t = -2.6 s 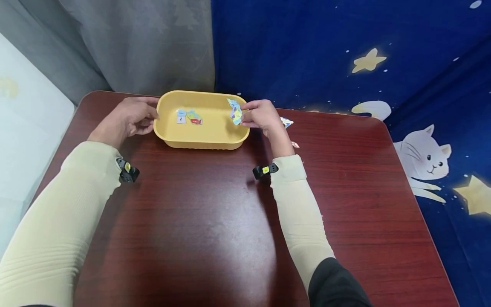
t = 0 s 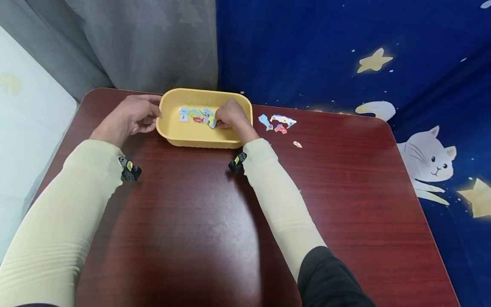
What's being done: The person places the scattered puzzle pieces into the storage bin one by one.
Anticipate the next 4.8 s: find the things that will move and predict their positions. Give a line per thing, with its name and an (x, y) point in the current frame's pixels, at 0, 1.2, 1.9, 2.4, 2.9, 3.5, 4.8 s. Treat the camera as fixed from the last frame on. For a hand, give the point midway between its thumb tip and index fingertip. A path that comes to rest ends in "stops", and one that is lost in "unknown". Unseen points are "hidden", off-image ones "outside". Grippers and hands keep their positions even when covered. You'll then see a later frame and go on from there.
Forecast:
right hand: (214, 117) (233, 97) (263, 103) (276, 111) (278, 119) (275, 130) (276, 130)

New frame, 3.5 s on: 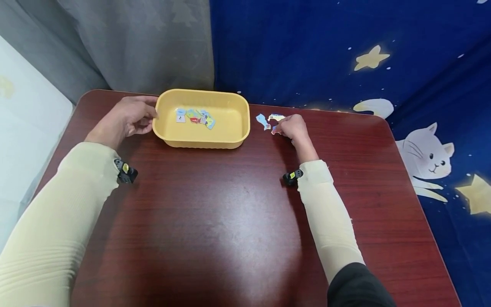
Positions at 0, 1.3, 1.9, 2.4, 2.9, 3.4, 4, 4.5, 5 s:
red puzzle piece: (275, 130) (273, 131) (273, 133) (272, 133) (270, 134) (270, 135) (275, 129) (269, 125) (263, 109)
right hand: (272, 129) (273, 129) (272, 128) (272, 128) (269, 132) (268, 135) (269, 131) (268, 121) (261, 106)

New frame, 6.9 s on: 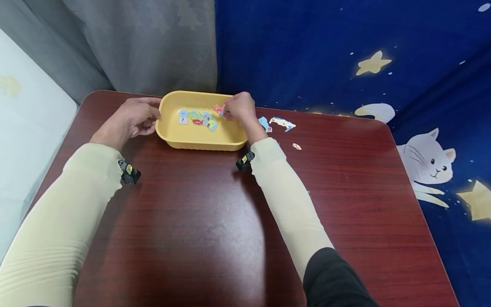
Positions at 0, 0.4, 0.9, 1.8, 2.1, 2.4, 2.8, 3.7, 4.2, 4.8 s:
right hand: (220, 106) (220, 108) (221, 111) (222, 106) (233, 96) (253, 95) (265, 102) (264, 121) stops

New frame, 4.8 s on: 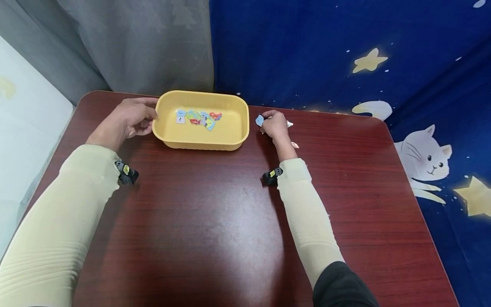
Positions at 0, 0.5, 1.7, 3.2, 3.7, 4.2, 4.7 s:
light blue puzzle piece: (260, 122) (265, 120) (252, 114) (226, 116) (221, 122) stops
right hand: (258, 122) (260, 119) (249, 111) (225, 108) (224, 109) (223, 111) (222, 106)

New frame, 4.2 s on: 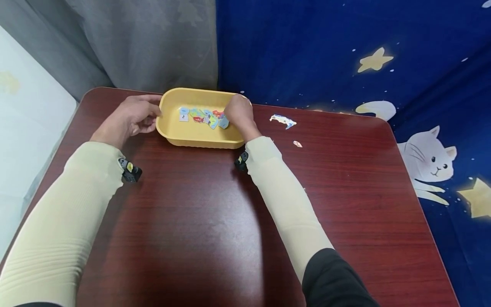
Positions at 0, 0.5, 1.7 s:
right hand: (226, 110) (226, 104) (248, 88)

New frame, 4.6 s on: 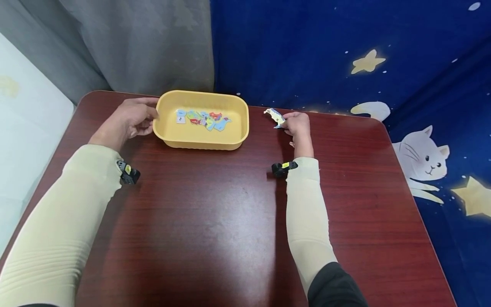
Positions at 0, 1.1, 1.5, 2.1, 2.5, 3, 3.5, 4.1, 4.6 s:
long pale yellow puzzle piece: (275, 116) (249, 97) (226, 103) (201, 115) (192, 124) (188, 129) stops
right hand: (277, 121) (256, 101) (237, 103) (210, 112) (200, 120) (195, 121) (194, 121) (194, 122) (221, 104)

